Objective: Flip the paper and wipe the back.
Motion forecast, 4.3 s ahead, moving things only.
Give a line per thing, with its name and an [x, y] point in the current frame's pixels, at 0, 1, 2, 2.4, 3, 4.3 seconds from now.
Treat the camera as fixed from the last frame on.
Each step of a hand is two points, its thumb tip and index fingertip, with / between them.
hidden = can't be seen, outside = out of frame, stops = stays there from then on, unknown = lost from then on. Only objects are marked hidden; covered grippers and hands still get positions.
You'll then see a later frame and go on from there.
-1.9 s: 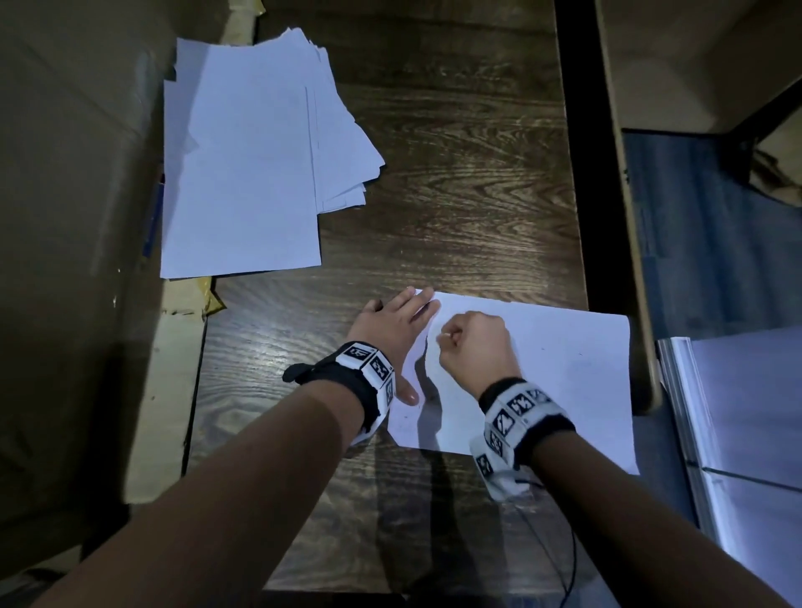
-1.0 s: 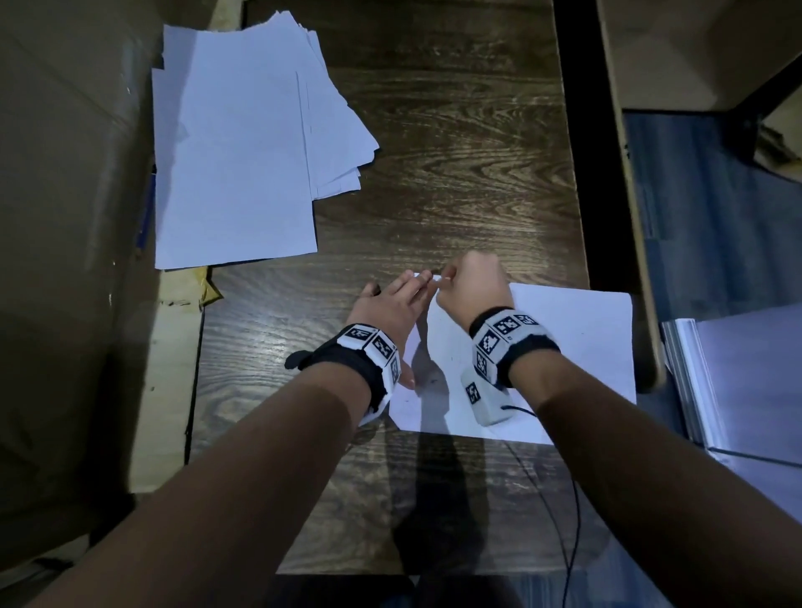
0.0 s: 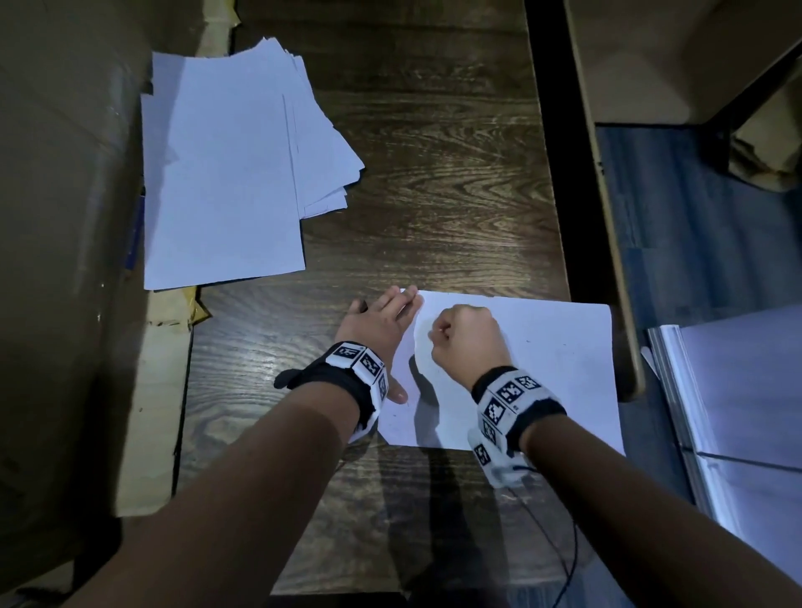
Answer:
small white eraser: [434, 332] [423, 296] [426, 350] [431, 344] [436, 339] [456, 310]
left hand: [402, 398]/[415, 293] [398, 400]/[413, 292] [401, 399]/[411, 292] [401, 401]/[411, 293] [400, 399]/[426, 301] [398, 400]/[435, 306]
right hand: [439, 335]/[436, 343] [432, 303]/[431, 315] [432, 354]/[429, 361] [437, 346]/[434, 353] [441, 338]/[440, 345] [464, 313]/[463, 325]

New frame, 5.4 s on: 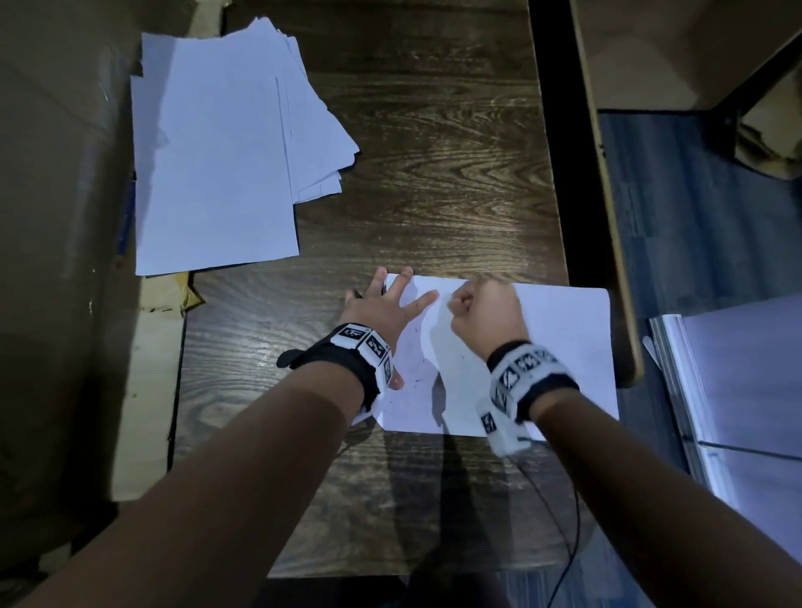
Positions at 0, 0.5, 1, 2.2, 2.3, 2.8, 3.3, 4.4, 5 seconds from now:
single white paper sheet: [496, 357] [496, 357] [508, 332] [443, 283] stops
small white eraser: [452, 302] [455, 295] [453, 311] [394, 284] [393, 303] [389, 317] [389, 283] [383, 320] [388, 289]
left hand: [396, 386]/[431, 289] [395, 386]/[431, 290] [422, 384]/[422, 282] [399, 352]/[399, 258] [398, 351]/[398, 258] [391, 343]/[397, 255] [401, 352]/[387, 252] [390, 343]/[387, 252] [398, 352]/[388, 251]
right hand: [461, 305]/[455, 314] [469, 298]/[461, 307] [462, 313]/[455, 319] [400, 282]/[393, 287] [399, 303]/[396, 309] [398, 325]/[395, 332] [393, 285]/[391, 292] [395, 326]/[392, 337] [394, 289]/[392, 297]

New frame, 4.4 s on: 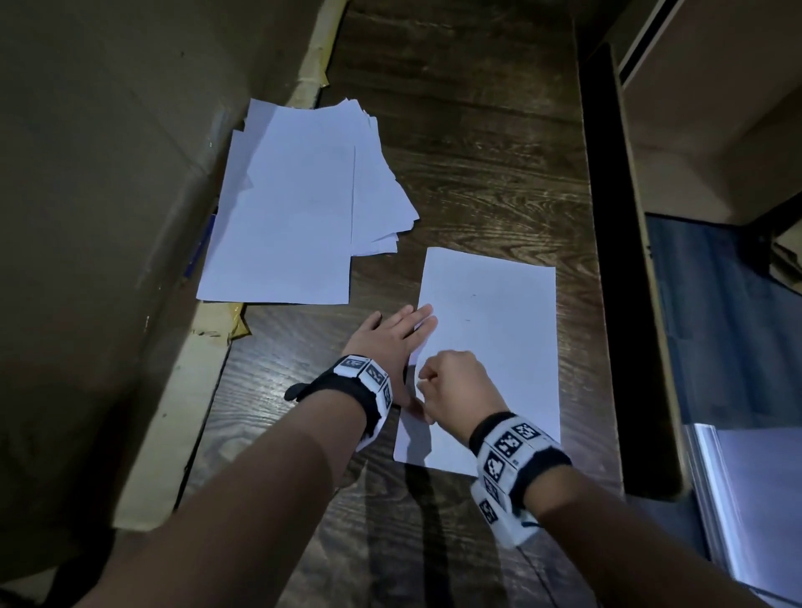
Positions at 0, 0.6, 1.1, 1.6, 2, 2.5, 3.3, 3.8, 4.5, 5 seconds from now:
small white eraser: [421, 381] [430, 352] [440, 359] [443, 372] [439, 377] [435, 350] [440, 337] [435, 343] [429, 336] [456, 369]
right hand: [432, 390]/[428, 401] [436, 352]/[433, 360] [445, 360]/[443, 365] [446, 375]/[445, 381] [442, 380]/[442, 388] [443, 353]/[441, 361] [449, 339]/[446, 346] [442, 344]/[439, 355] [435, 337]/[431, 344] [463, 371]/[456, 371]

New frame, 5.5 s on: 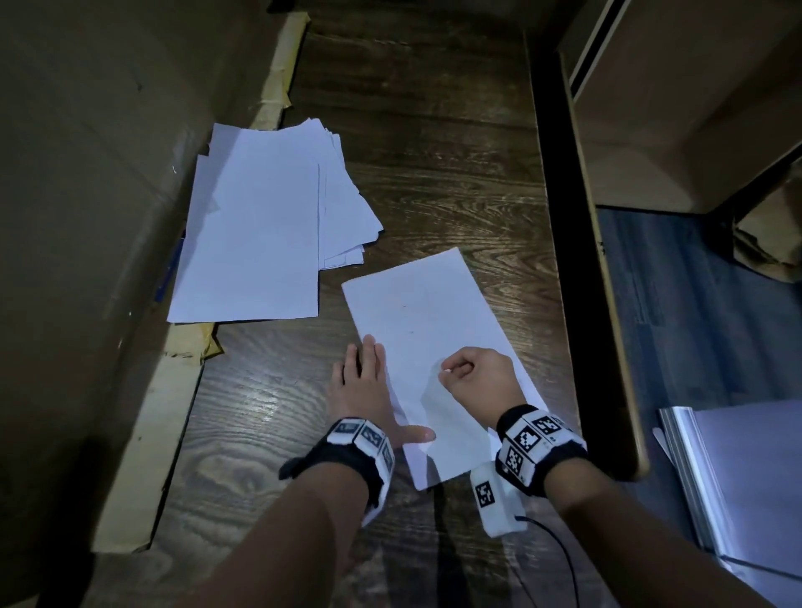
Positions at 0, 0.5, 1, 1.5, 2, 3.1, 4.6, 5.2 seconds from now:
single white paper sheet: [441, 356] [420, 385] stops
small white eraser: [445, 372] [461, 378] [441, 386] [440, 385] [433, 382] [432, 373] [441, 370] [448, 383]
left hand: [434, 430]/[377, 338] [421, 418]/[404, 344] [416, 447]/[417, 344] [413, 449]/[414, 343] [414, 450]/[422, 342] [412, 450]/[428, 345] [414, 452]/[418, 339] [413, 453]/[421, 340]
right hand: [445, 373]/[443, 373] [462, 375]/[461, 376] [443, 387]/[440, 382] [441, 384]/[438, 387] [435, 380]/[432, 384] [435, 370]/[434, 379] [445, 368]/[444, 379] [452, 380]/[454, 393]

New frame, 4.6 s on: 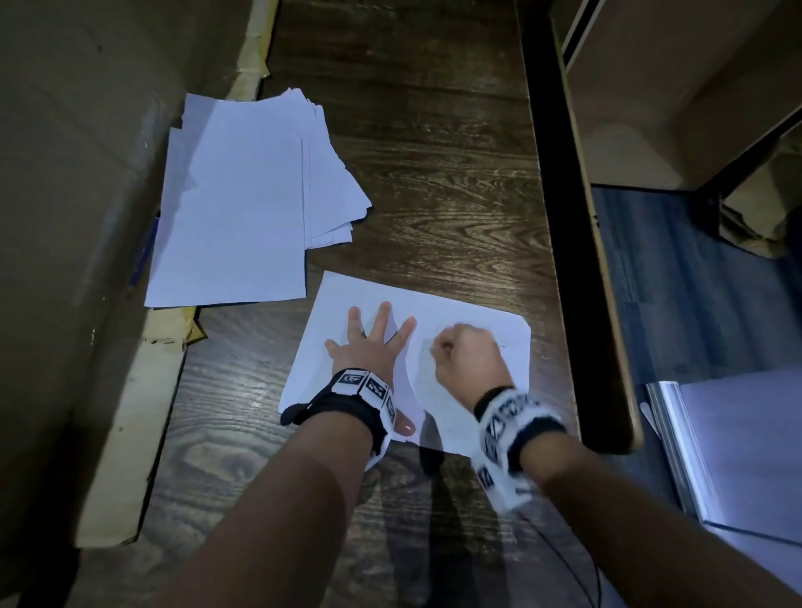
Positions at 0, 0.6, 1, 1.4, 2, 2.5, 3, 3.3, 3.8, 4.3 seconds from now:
small white eraser: [435, 349] [443, 362] [443, 363] [434, 343] [430, 314] [430, 338] [438, 337] [440, 357] [459, 344] hidden
left hand: [409, 433]/[410, 318] [408, 434]/[413, 319] [410, 433]/[422, 321] [411, 431]/[413, 315] [404, 421]/[404, 312] [410, 430]/[404, 311] [409, 424]/[411, 310] [408, 428]/[411, 311] [455, 395]/[434, 306] [454, 426]/[445, 312]
right hand: [439, 346]/[438, 358] [446, 358]/[449, 371] [445, 360]/[449, 373] [435, 342]/[433, 350] [437, 318]/[435, 332] [436, 339]/[434, 349] [442, 337]/[439, 348] [449, 361]/[441, 369] [461, 340]/[460, 344] [458, 371]/[457, 379]

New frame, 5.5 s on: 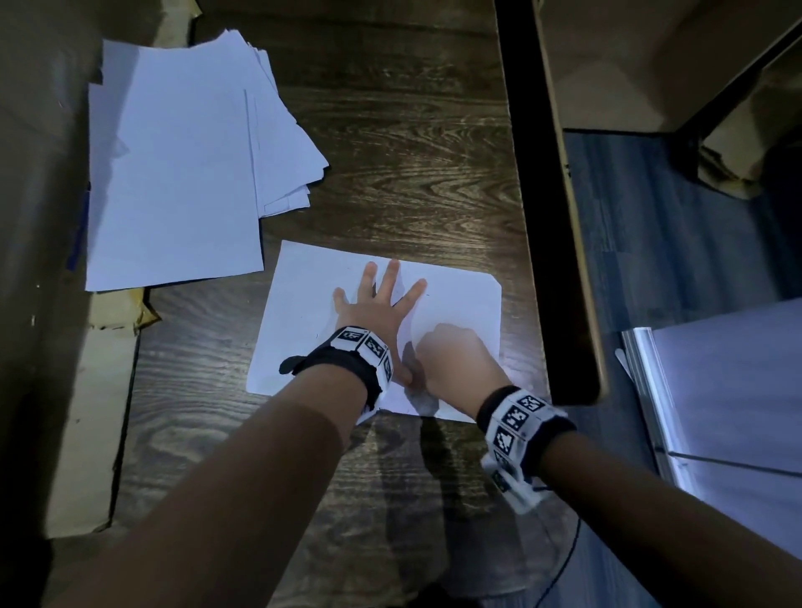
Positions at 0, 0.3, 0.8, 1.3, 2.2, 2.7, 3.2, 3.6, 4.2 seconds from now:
single white paper sheet: [380, 330] [380, 330] [380, 330] [380, 330] [390, 339] [422, 402] [420, 390] stops
small white eraser: hidden hidden [422, 349] [428, 290] [439, 274] [452, 339] [423, 352] [436, 349] hidden
left hand: [413, 385]/[419, 278] [412, 384]/[420, 277] [417, 388]/[419, 278] [421, 390]/[419, 279] [439, 377]/[413, 278] [406, 374]/[387, 313] [406, 406]/[427, 302] [402, 402]/[422, 292] [400, 386]/[429, 285]
right hand: [425, 360]/[428, 370] [427, 349]/[425, 358] [430, 348]/[431, 358] [434, 290]/[431, 300] [444, 274]/[440, 282] [453, 341]/[452, 342] [429, 353]/[429, 363] [445, 351]/[443, 358] [455, 346]/[450, 354]

